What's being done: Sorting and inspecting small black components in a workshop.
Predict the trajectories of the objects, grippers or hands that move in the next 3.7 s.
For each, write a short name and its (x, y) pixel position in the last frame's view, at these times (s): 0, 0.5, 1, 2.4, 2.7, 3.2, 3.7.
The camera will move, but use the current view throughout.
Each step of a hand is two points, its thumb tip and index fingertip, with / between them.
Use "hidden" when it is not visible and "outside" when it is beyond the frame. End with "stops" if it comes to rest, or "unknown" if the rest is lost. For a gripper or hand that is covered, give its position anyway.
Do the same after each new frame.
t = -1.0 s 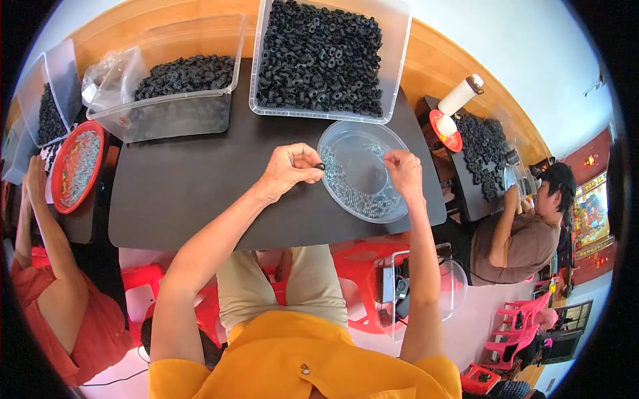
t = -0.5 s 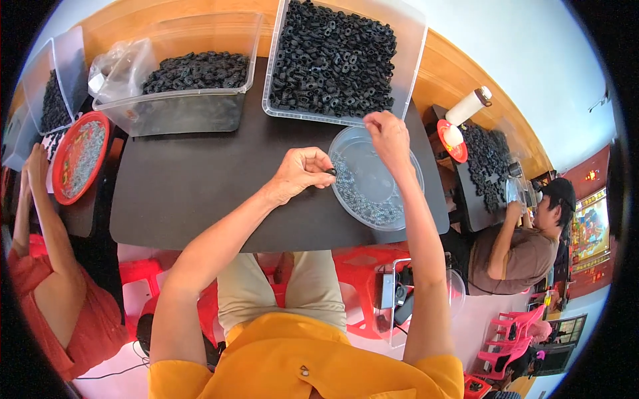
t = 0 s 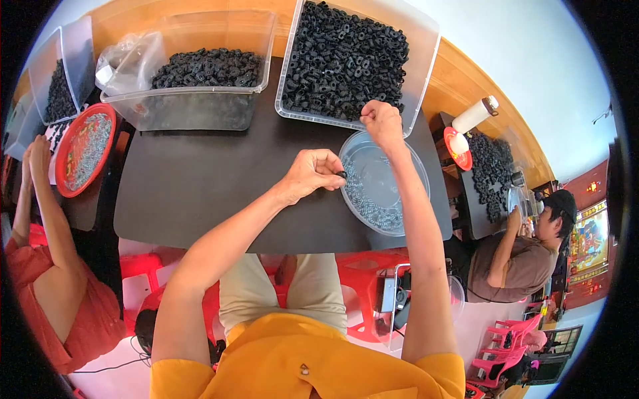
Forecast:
small black ring-shaped component: (341, 175) (344, 173) (344, 178) (329, 161) (330, 158) (332, 154) (334, 148)
left hand: (343, 180)/(340, 171) (341, 178)/(342, 170) (343, 182)/(344, 175) (328, 166)/(326, 160) (315, 162)/(317, 156) (315, 152)/(316, 149) (328, 148)/(329, 145)
right hand: (366, 116)/(365, 113) (361, 172)/(357, 167) (355, 179)/(356, 173) (333, 174)/(336, 164) (320, 177)/(321, 162) (318, 172)/(324, 155) (292, 228)/(294, 219)

